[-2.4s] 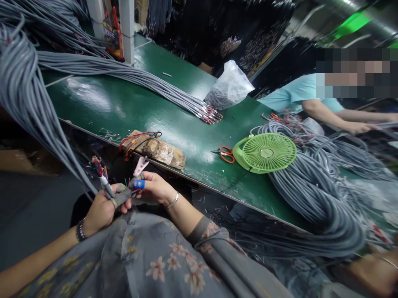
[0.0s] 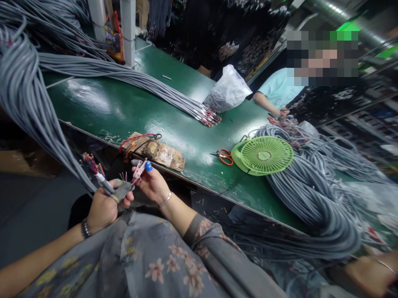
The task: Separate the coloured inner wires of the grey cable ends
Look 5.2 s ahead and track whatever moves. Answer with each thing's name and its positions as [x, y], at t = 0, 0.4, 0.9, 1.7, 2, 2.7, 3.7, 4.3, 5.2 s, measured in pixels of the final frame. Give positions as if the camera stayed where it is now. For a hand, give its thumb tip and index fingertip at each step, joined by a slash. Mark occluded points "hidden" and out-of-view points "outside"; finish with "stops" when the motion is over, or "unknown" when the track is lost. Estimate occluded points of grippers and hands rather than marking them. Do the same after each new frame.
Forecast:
bunch of grey cables with coloured wire ends: [103, 181] [106, 184] [124, 190] [118, 178] [119, 179] [112, 190] [100, 180] [107, 185] [109, 178]
left hand: [134, 185]/[128, 192] [135, 187]/[130, 197] [137, 203]/[134, 209] [142, 188]/[134, 196] [143, 188]/[135, 197] [134, 200]/[129, 206] [132, 188]/[125, 193] [136, 189]/[129, 198] [138, 186]/[131, 192]
right hand: [142, 157]/[136, 166] [146, 157]/[135, 171] [125, 195]/[131, 189] [144, 156]/[136, 166] [146, 155]/[135, 168] [124, 188]/[133, 188] [145, 156]/[135, 169] stops

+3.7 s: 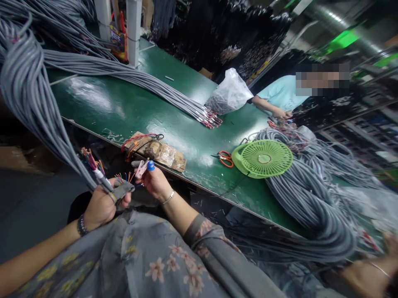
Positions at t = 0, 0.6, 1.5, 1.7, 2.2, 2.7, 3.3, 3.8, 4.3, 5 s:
bunch of grey cables with coloured wire ends: [102, 179] [109, 184] [111, 177] [110, 178] [107, 188] [106, 188] [102, 187] [99, 182] [107, 175] [108, 182]
left hand: [133, 187]/[127, 192] [138, 188]/[130, 198] [140, 185]/[133, 191] [139, 185]/[132, 191] [135, 194]/[128, 203] [134, 196]/[127, 203] [131, 191]/[123, 199] [129, 189]/[121, 192] [137, 185]/[130, 191] [138, 190]/[129, 198]
right hand: [147, 155]/[137, 169] [148, 155]/[138, 168] [147, 156]/[139, 166] [148, 155]/[138, 168] [135, 187]/[132, 185] [126, 187]/[130, 189] [125, 187]/[134, 186] [133, 186]/[138, 187] [146, 160]/[141, 172] [151, 152]/[136, 169]

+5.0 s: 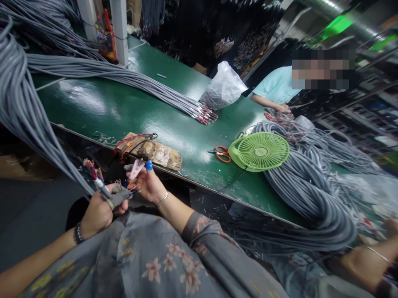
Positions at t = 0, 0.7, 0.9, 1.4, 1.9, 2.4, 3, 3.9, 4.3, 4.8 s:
bunch of grey cables with coloured wire ends: [101, 186] [102, 181] [107, 181] [97, 190] [111, 190] [102, 189] [85, 189] [110, 183] [99, 192] [108, 194]
left hand: [132, 192]/[125, 200] [133, 187]/[125, 195] [134, 187]/[127, 194] [127, 194]/[122, 201] [134, 200]/[124, 211] [131, 196]/[124, 203] [120, 189]/[113, 193] [135, 187]/[129, 192] [132, 192]/[125, 200] [135, 197]/[126, 208]
right hand: [145, 153]/[131, 170] [142, 157]/[130, 168] [141, 156]/[131, 167] [143, 171]/[132, 182] [124, 198]/[131, 192] [128, 189]/[130, 191] [122, 201]/[131, 197] [137, 158]/[131, 166] [141, 162]/[132, 178] [123, 193]/[131, 190]

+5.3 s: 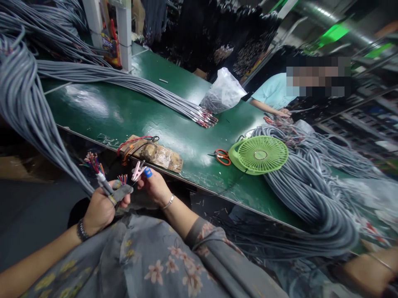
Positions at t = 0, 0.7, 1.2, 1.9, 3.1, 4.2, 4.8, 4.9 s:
bunch of grey cables with coloured wire ends: [103, 181] [105, 182] [106, 192] [96, 186] [105, 188] [78, 192] [108, 190] [109, 188]
left hand: [135, 188]/[126, 196] [134, 186]/[127, 192] [132, 196]/[125, 207] [130, 191]/[123, 198] [129, 191]/[127, 194] [104, 192]/[110, 195] [129, 198]/[130, 194] [129, 195]/[127, 191]
right hand: [146, 167]/[138, 175] [141, 159]/[132, 170] [123, 192]/[127, 187] [139, 164]/[132, 177] [140, 166]/[139, 178] [124, 207]/[128, 203] [117, 214]/[122, 208] [116, 210]/[124, 204]

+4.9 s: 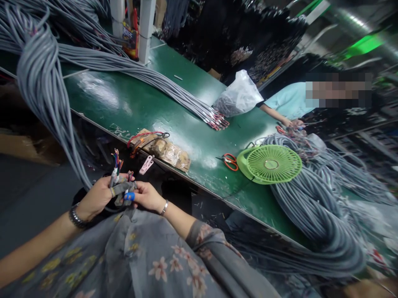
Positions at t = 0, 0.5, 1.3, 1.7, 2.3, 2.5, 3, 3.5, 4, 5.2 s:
bunch of grey cables with coloured wire ends: [115, 177] [121, 184] [111, 175] [117, 178] [113, 178] [114, 179] [116, 181] [110, 178] [121, 169] [123, 176]
left hand: [135, 187]/[132, 182] [135, 192]/[127, 193] [130, 181]/[123, 187] [132, 185]/[125, 195] [132, 184]/[125, 192] [131, 187]/[124, 198] [132, 190]/[124, 202] [129, 188]/[120, 197] [137, 181]/[131, 187] [142, 184]/[133, 193]
right hand: [121, 199]/[128, 195] [122, 185]/[135, 187] [121, 191]/[130, 193] [130, 182]/[135, 178] [127, 179]/[136, 182] [137, 172]/[141, 176] [125, 189]/[132, 184] [150, 161]/[147, 171] [153, 156]/[143, 168] [152, 155]/[141, 167]

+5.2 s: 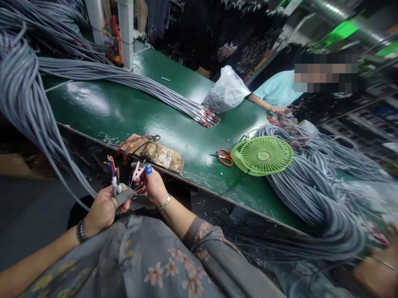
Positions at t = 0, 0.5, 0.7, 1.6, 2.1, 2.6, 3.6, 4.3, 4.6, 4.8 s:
bunch of grey cables with coloured wire ends: [116, 185] [116, 189] [111, 190] [115, 188] [115, 184] [114, 185] [111, 185] [106, 183] [111, 188] [113, 190]
left hand: [136, 191]/[128, 201] [135, 195]/[126, 206] [132, 196]/[123, 209] [135, 193]/[125, 205] [134, 191]/[124, 203] [135, 190]/[124, 204] [134, 190]/[124, 199] [131, 186]/[123, 194] [131, 191]/[124, 199] [129, 195]/[123, 201]
right hand: [144, 160]/[135, 173] [145, 156]/[134, 170] [143, 157]/[133, 170] [146, 155]/[134, 172] [138, 161]/[136, 172] [143, 156]/[133, 169] [144, 156]/[133, 170] [141, 159]/[132, 173] [125, 187]/[132, 184] [122, 190]/[131, 186]

